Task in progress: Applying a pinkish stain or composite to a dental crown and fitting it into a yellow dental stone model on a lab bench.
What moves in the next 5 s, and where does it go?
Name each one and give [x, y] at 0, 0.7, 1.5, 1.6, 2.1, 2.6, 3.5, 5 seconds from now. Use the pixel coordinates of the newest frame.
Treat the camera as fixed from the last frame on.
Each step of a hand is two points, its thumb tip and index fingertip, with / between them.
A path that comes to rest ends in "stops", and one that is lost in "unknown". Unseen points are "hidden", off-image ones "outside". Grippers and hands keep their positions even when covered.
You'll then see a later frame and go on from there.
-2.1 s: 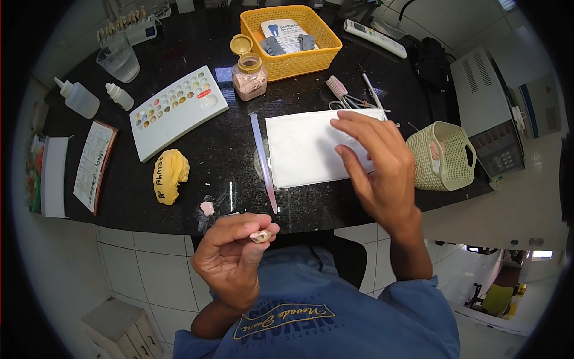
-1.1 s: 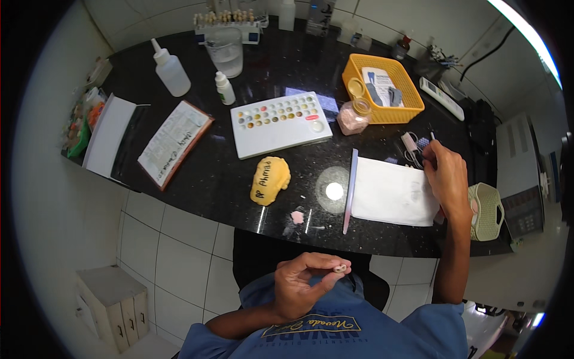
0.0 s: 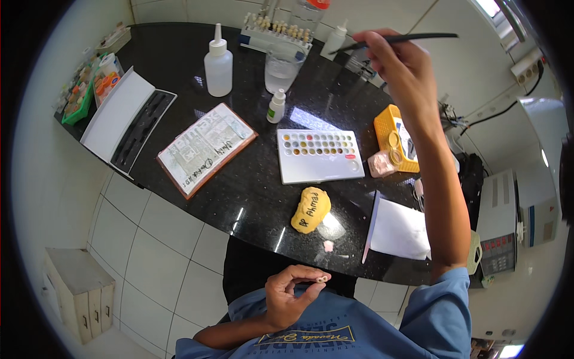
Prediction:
small dental crown: [321, 279] [331, 299] [394, 243] [392, 245] [326, 279] [315, 282] stops
black fine-tipped brush: [395, 39] [419, 181] [406, 278] [417, 288] [382, 285] [368, 281] [369, 282] [357, 294]
left hand: [322, 284]/[318, 276] [335, 303]/[333, 290] [393, 250]/[394, 237] [391, 251]/[391, 240] [330, 281]/[320, 272] [316, 285]/[307, 277] [319, 288]/[308, 280] [322, 286]/[308, 278]
right hand: [370, 39]/[360, 40] [440, 133]/[437, 123] [401, 275]/[406, 269] [409, 283]/[412, 276] [365, 280]/[375, 268] [349, 278]/[361, 269] [351, 282]/[361, 272] [350, 302]/[360, 291]

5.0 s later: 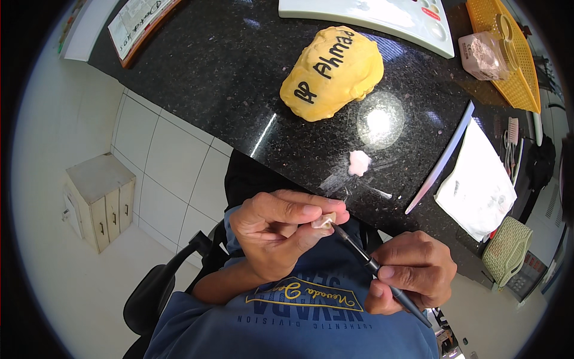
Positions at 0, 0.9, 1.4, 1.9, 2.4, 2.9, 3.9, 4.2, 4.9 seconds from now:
black fine-tipped brush: [378, 272] [412, 267] [404, 246] [402, 247] [404, 247] [404, 248] [381, 270] stops
left hand: [328, 229]/[306, 211] [328, 225]/[310, 210] [321, 223]/[308, 208] [320, 224]/[306, 208] [320, 221]/[307, 205] [321, 224]/[307, 206] [321, 217]/[306, 202] [318, 216]/[304, 202] unknown
right hand: [360, 281]/[384, 270] [392, 278]/[415, 266] [379, 235]/[408, 229] [377, 237]/[405, 231] [380, 234]/[404, 225] [380, 233]/[403, 227] [363, 280]/[387, 269] stops

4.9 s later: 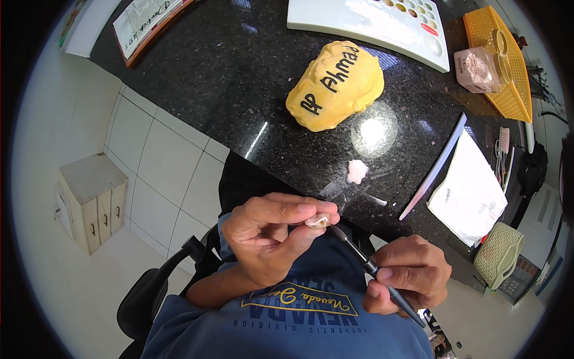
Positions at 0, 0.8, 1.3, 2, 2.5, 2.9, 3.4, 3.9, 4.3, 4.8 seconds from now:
small dental crown: [316, 219] [313, 217] [310, 207] [257, 184] [315, 251] [482, 211] [410, 269] [323, 219] [322, 225] [321, 228]
black fine-tipped brush: [377, 273] [412, 262] hidden [544, 202] [485, 254] [454, 242] [464, 284] [405, 256] stops
right hand: [358, 283]/[381, 272] [391, 277]/[422, 267] unknown

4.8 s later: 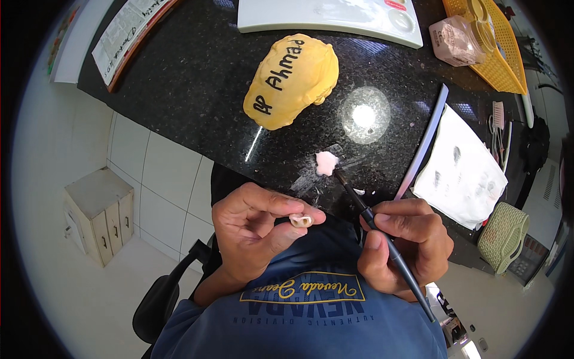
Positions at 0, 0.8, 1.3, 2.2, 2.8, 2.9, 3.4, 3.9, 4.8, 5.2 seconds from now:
black fine-tipped brush: [387, 242] [369, 264] [368, 263] [370, 264] [372, 265] [372, 265] [370, 264] [368, 263] [368, 267] [368, 268]
right hand: [362, 228]/[384, 220] [356, 268]/[377, 262] [354, 269]/[374, 261] unknown

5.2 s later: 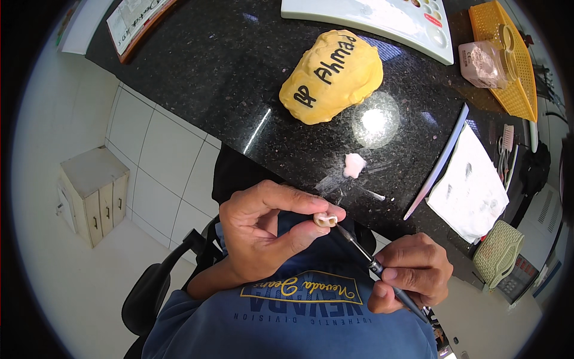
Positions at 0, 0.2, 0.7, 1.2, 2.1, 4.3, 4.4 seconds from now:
small dental crown: [326, 220] [320, 217] [306, 211] [219, 188] [334, 243] [360, 230] [360, 231]
black fine-tipped brush: [380, 272] [382, 267] [528, 230] hidden [454, 235] [412, 279] [412, 279]
right hand: [366, 280]/[387, 274] [368, 278]/[388, 270] [528, 262]/[533, 222] unknown

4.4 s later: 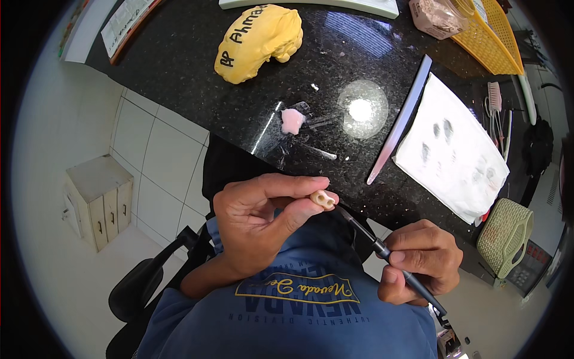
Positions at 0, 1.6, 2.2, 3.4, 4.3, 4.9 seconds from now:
small dental crown: [323, 200] hidden [324, 196] [385, 205] [416, 218] [385, 207]
black fine-tipped brush: [391, 258] [391, 253] [406, 251] [466, 205] [477, 227] [477, 226]
white paper tissue: [452, 152] [452, 152] [452, 152] [465, 148] [438, 156] [451, 172]
right hand: [377, 260]/[394, 255] [373, 258]/[392, 254] [392, 267]/[415, 255] [449, 169]/[458, 163] [439, 227]/[441, 209] [457, 198]/[461, 189]

